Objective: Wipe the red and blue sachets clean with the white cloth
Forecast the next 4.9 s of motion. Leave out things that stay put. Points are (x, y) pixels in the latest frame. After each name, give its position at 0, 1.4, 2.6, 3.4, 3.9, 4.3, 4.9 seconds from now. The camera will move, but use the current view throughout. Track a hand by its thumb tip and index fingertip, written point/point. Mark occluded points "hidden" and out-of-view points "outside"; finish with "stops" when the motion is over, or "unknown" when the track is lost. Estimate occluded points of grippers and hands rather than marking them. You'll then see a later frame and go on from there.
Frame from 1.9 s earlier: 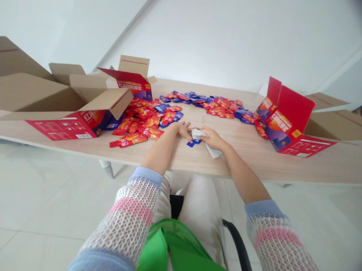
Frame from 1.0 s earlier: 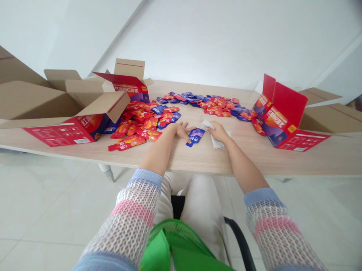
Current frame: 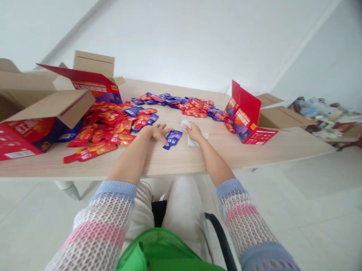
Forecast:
white cloth: (191, 132) (185, 143) (182, 145) (192, 136) (183, 143) (193, 135) (183, 140)
right hand: (186, 127)/(187, 125) (176, 139)/(174, 135) (171, 142)/(171, 141) (182, 130)/(184, 130) (172, 139)/(174, 138) (183, 129)/(185, 129) (172, 136)/(172, 135)

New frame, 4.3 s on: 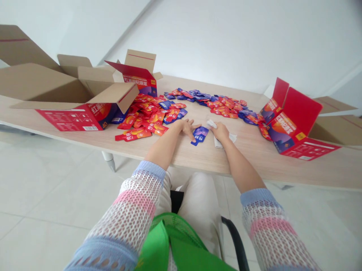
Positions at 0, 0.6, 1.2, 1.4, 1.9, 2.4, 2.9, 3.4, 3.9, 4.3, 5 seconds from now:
blue sachet: (200, 135) (199, 137) (200, 134) (202, 134) (202, 133) (201, 132) (200, 135) (198, 138) (197, 138) (191, 138) (202, 134)
white cloth: (219, 134) (208, 137) (211, 133) (217, 133) (217, 130) (220, 131) (211, 133) (205, 135) (206, 137) (206, 138) (223, 131)
right hand: (210, 126)/(211, 126) (198, 131)/(198, 130) (203, 127)/(205, 128) (209, 127)/(213, 126) (212, 121)/(214, 121) (211, 125)/(214, 124) (203, 124)/(206, 125) (194, 132)/(197, 131) (195, 134)/(196, 132) (198, 141)/(197, 137) (217, 124)/(219, 125)

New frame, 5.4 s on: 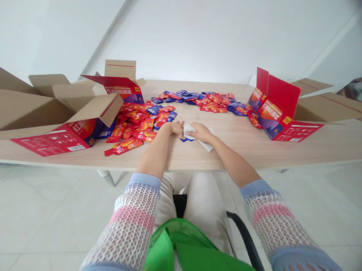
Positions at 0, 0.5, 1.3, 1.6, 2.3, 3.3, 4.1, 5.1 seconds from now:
blue sachet: (188, 139) (190, 137) (195, 132) (194, 133) (191, 138) (195, 133) (192, 135) (192, 135)
white cloth: (198, 135) (200, 135) (215, 130) (217, 125) (200, 134) (216, 126) (206, 133) (206, 133)
right hand: (187, 132)/(188, 129) (188, 131)/(193, 129) (205, 123)/(210, 121) (213, 114)/(216, 116) (188, 131)/(192, 132) (209, 117)/(213, 119) (193, 128)/(198, 128) (194, 131)/(199, 128)

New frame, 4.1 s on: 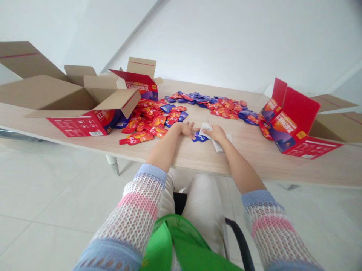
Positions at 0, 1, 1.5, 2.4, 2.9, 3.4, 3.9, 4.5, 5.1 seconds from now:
blue sachet: (200, 137) (200, 136) (203, 135) (205, 134) (210, 135) (204, 140) (208, 137) (198, 130) (212, 133)
white cloth: (214, 137) (214, 136) (222, 131) (224, 134) (223, 126) (210, 138) (219, 123) (214, 133) (230, 127)
left hand: (194, 142)/(199, 129) (193, 142)/(200, 129) (195, 141)/(199, 129) (199, 138)/(200, 131) (203, 133)/(209, 131) (197, 135)/(206, 131) (199, 137)/(203, 128) (201, 133)/(198, 130) (194, 134)/(202, 128)
right hand: (202, 130)/(207, 131) (202, 133)/(207, 131) (215, 123)/(220, 124) (213, 127)/(220, 128) (222, 114)/(221, 116) (198, 135)/(199, 131) (218, 119)/(219, 113) (201, 133)/(202, 128) (223, 122)/(225, 124)

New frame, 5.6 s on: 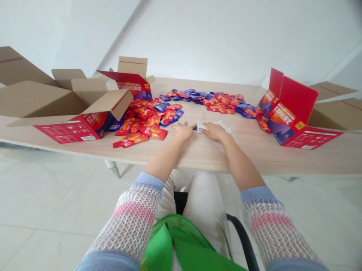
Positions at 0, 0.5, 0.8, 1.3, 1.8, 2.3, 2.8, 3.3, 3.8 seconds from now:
blue sachet: (196, 129) (206, 127) (193, 126) (199, 125) (200, 126) (206, 126) (206, 126) (206, 126) (196, 128)
white cloth: (213, 127) (223, 122) (207, 126) (218, 125) (223, 128) (227, 121) (211, 127) (228, 127) (212, 125)
left hand: (192, 134)/(196, 125) (190, 134)/(195, 124) (191, 133)/(193, 124) (191, 135)/(193, 123) (185, 134)/(194, 124) stops
right hand: (201, 130)/(201, 124) (218, 118)/(222, 122) (200, 126)/(199, 118) (206, 126)/(208, 120) (210, 118)/(209, 116) (225, 113)/(228, 112) (196, 131)/(196, 124) (213, 121)/(215, 122) (200, 128)/(200, 123)

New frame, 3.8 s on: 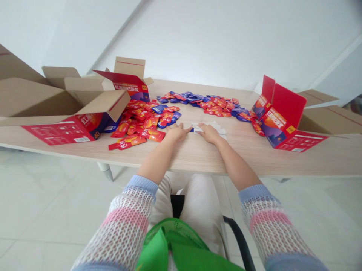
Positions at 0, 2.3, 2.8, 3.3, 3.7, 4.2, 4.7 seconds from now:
blue sachet: (193, 130) (204, 130) (195, 131) (200, 131) (204, 131) (197, 119) (179, 117)
white cloth: (209, 128) (217, 118) (211, 128) (217, 127) (217, 129) (224, 125) (223, 127)
right hand: (197, 130)/(197, 126) (216, 117)/(218, 116) (198, 130)/(199, 124) (202, 125)/(210, 120) (204, 122)/(207, 125) (224, 115)/(223, 121) (219, 117)/(220, 122)

